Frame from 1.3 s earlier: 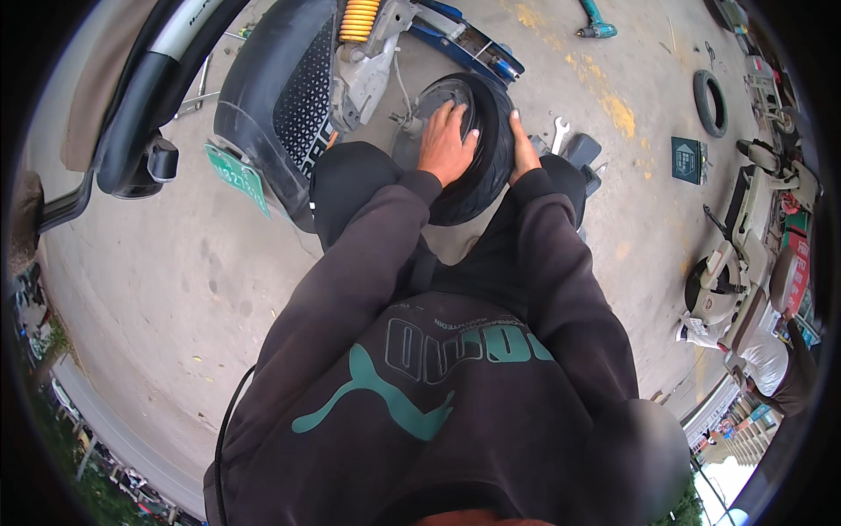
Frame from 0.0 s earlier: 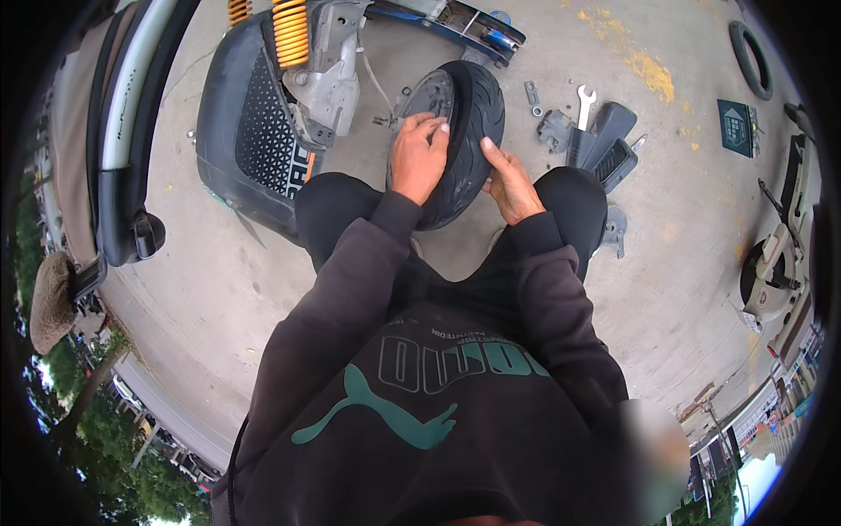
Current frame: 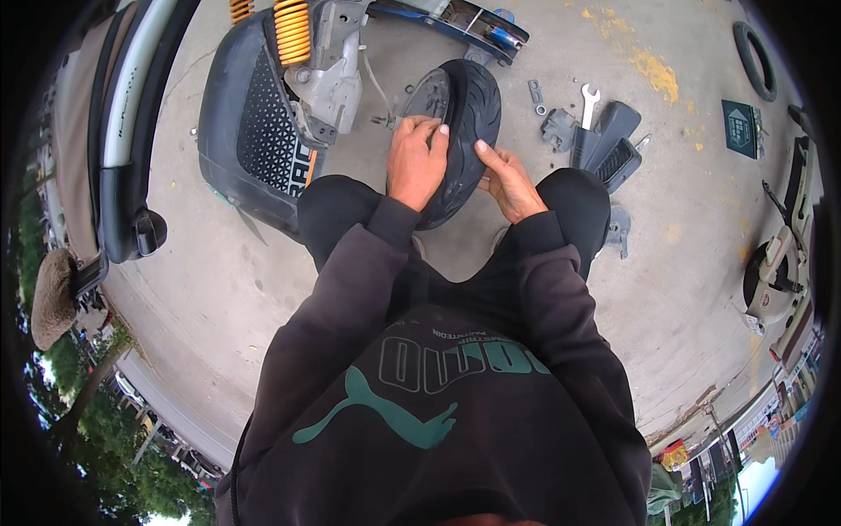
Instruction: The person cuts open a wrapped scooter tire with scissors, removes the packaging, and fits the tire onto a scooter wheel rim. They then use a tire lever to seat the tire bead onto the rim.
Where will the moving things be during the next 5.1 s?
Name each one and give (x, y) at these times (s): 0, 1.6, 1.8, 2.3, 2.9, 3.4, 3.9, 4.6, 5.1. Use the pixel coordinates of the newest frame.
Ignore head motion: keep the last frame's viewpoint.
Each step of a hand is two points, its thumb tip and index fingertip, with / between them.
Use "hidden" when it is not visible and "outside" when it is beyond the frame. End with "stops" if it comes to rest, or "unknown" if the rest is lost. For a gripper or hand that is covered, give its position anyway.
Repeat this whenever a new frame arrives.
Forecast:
scooter wheel with black tire: (448, 139) (428, 156) (428, 146) (440, 150) (424, 144) (420, 145) (425, 144) (454, 132) (453, 134)
flat steel tire lever: (643, 142) (643, 142) (643, 142) (666, 204) (570, 196) (514, 194) (494, 174) (504, 189) (493, 186)
left hand: (444, 131)/(437, 121) (387, 179)/(360, 133) (390, 161)/(361, 119) (417, 155)/(384, 114) (388, 157)/(351, 110) (386, 148)/(347, 101) (393, 143)/(357, 93) (456, 103)/(430, 56) (453, 125)/(419, 76)
right hand: (482, 140)/(464, 149) (623, 191)/(624, 192) (621, 157)/(625, 166) (687, 205)/(683, 207) (573, 211)/(580, 193) (528, 190)/(525, 177) (509, 153)/(509, 149) (514, 192)/(528, 199) (505, 197)/(518, 194)

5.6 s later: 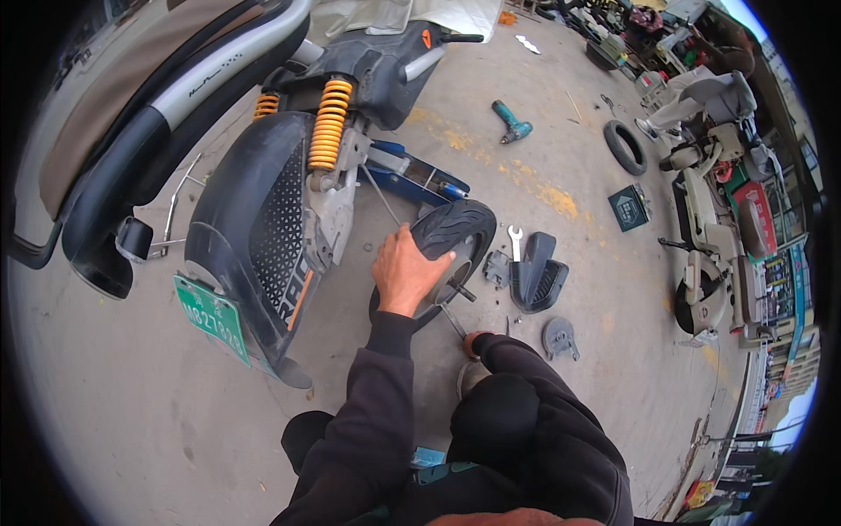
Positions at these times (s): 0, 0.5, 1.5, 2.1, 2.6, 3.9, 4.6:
scooter wheel with black tire: (444, 260) (428, 269) (421, 258) (422, 273) (428, 273) (436, 257) (435, 256)
thin round steel pry bar: (507, 326) (507, 326) (475, 318) (443, 313) (451, 309) (438, 414) (507, 299)
left hand: (446, 254)/(404, 226) (420, 260)/(383, 230) (410, 303)/(367, 257) (397, 316)/(360, 279) (402, 314)/(368, 279) (421, 312)/(396, 288) (417, 308)/(394, 282)
right hand: (470, 353)/(474, 350) (498, 363)/(510, 367) (502, 335)/(498, 328) (458, 315)/(456, 306) (459, 318)/(459, 307) (442, 353)/(443, 375) (512, 300)/(510, 316)

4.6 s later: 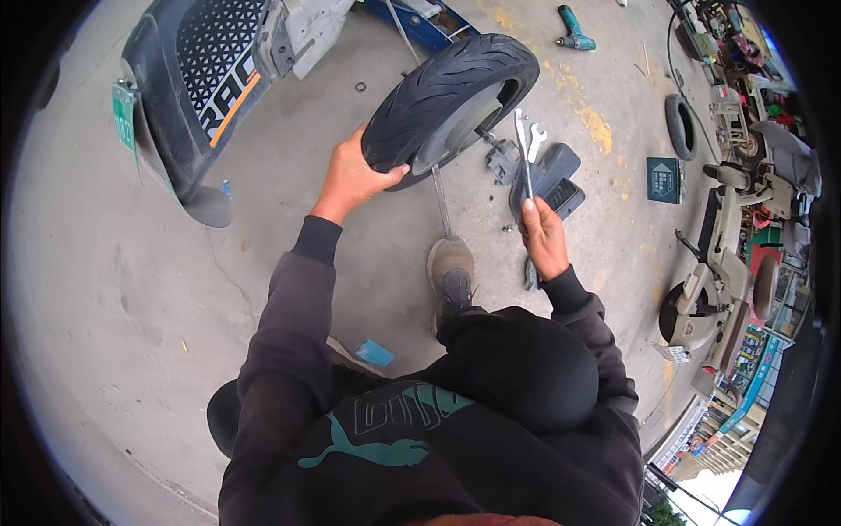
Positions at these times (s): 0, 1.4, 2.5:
scooter wheel with black tire: (451, 108) (432, 111) (424, 107)
thin round steel pry bar: (527, 184) (498, 44) (560, 54)
left hand: (406, 163)/(388, 125) (398, 124)/(379, 94) (384, 127)/(367, 98)
right hand: (528, 200)/(518, 219) (522, 46)/(550, 33) (550, 60)/(592, 57)

